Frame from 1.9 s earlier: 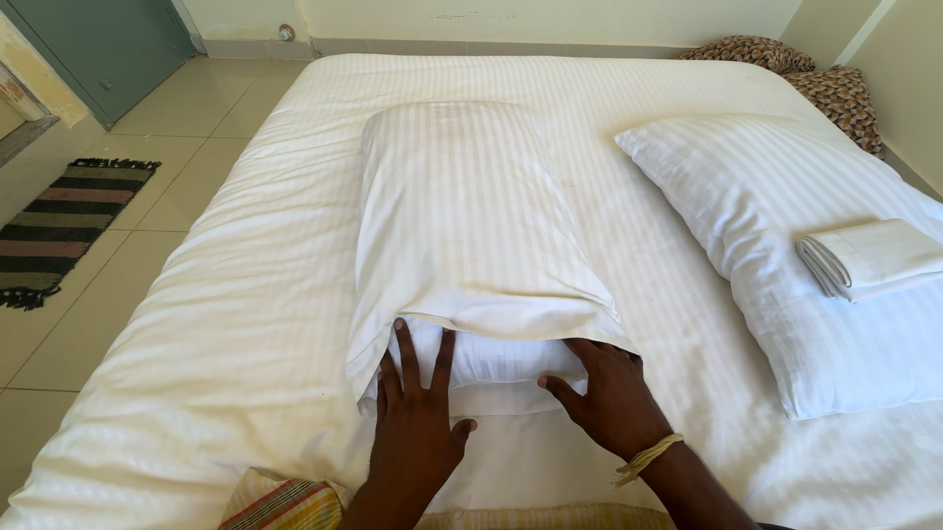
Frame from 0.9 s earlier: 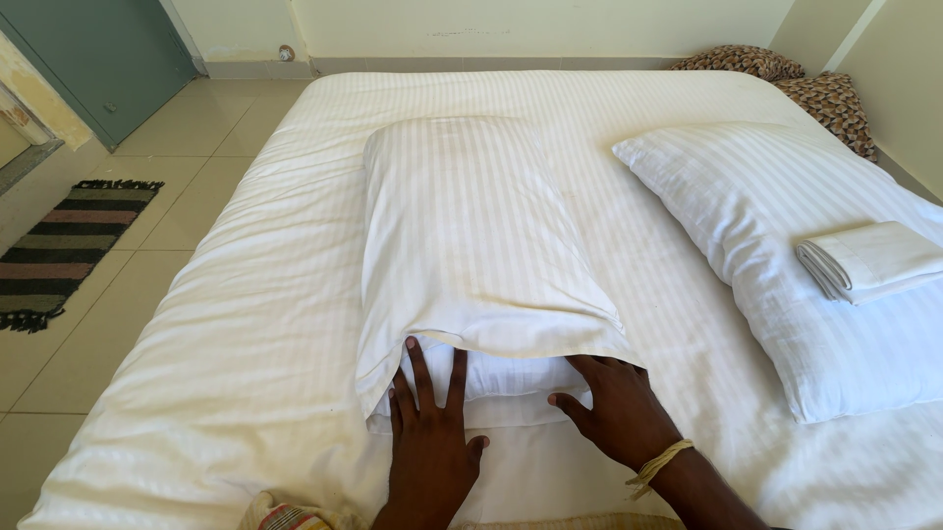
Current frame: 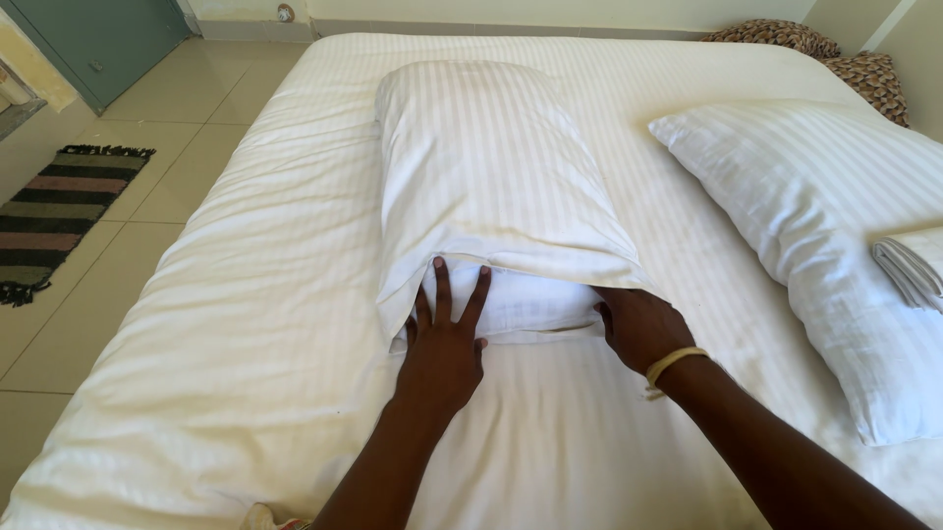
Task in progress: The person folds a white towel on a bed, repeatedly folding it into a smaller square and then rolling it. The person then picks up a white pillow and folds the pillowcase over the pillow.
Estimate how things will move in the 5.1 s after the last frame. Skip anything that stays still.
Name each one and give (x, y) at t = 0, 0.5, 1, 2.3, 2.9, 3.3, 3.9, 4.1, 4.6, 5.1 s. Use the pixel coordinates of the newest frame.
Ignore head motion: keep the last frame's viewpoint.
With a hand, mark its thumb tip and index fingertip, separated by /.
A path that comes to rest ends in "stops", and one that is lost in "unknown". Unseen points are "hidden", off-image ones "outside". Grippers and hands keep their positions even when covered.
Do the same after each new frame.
left hand: (480, 343)/(480, 272) (445, 370)/(395, 320) (446, 352)/(398, 320) (416, 360)/(398, 321) (375, 351)/(386, 324) (382, 344)/(382, 328) (403, 353)/(377, 328) (426, 354)/(383, 329) (465, 369)/(382, 317) (475, 365)/(375, 319)
right hand: (603, 309)/(597, 296) (606, 347)/(595, 300) (573, 355)/(589, 312) (572, 359)/(588, 314) (582, 340)/(610, 306) (623, 321)/(637, 283) (611, 324)/(637, 289) (593, 325)/(631, 284) (628, 282)/(622, 286) (612, 303)/(609, 296)

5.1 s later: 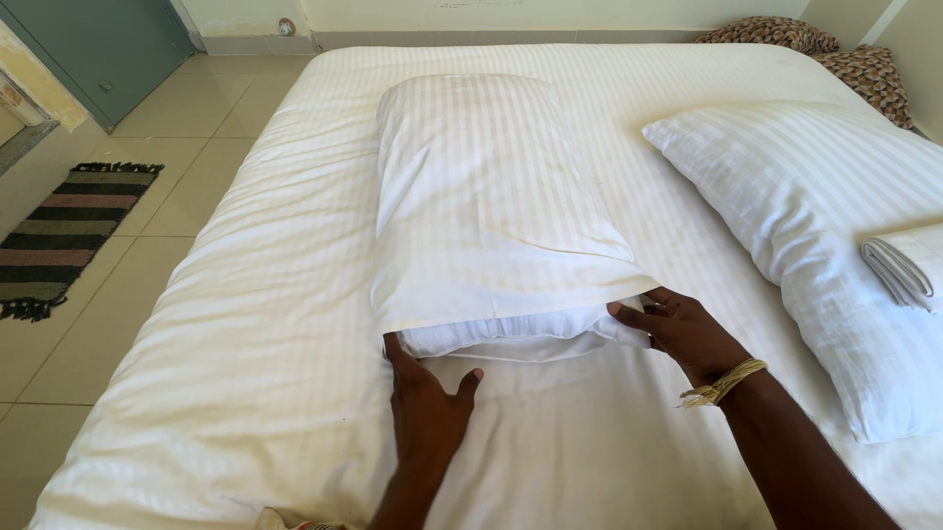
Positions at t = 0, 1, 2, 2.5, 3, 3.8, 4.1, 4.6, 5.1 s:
white pillow in striped pillowcase: (491, 211) (488, 205) (491, 211) (475, 208) (487, 215) (522, 205) (543, 221) (548, 218) (563, 234)
left hand: (483, 374)/(385, 331) (619, 316)/(624, 358) (622, 341)/(622, 388) (501, 358)/(478, 343) (442, 344)/(390, 281) (529, 367)/(490, 300) (579, 428)/(509, 313) (675, 337)/(588, 270) (737, 290)/(586, 213)
right hand: (615, 311)/(613, 304) (603, 211)/(604, 246) (605, 177)/(612, 201) (629, 283)/(639, 269) (476, 327)/(467, 333) (576, 304)/(612, 297) (591, 333)/(629, 316) (632, 308)/(619, 305) (596, 334)/(605, 300)

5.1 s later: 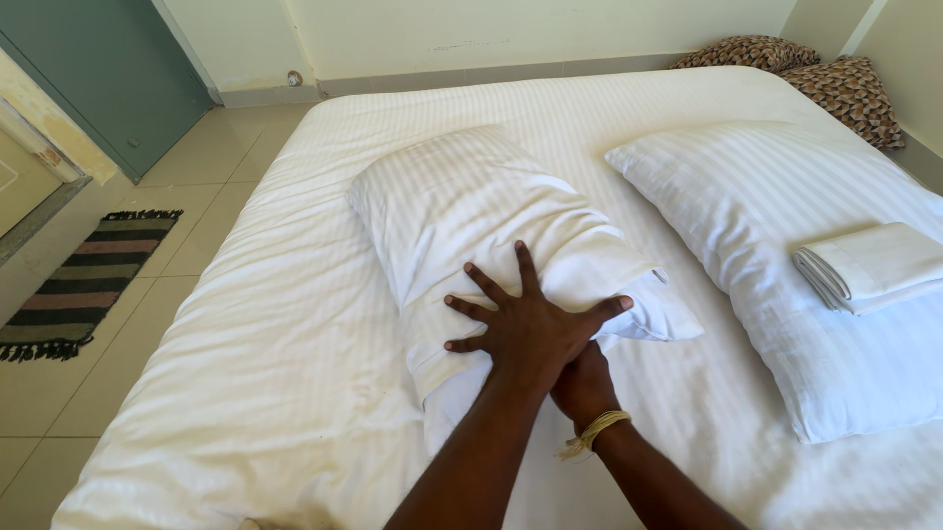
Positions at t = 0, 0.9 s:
left hand: (631, 305)/(513, 243) (608, 243)/(484, 218)
right hand: (536, 348)/(547, 317) (550, 377)/(568, 386)

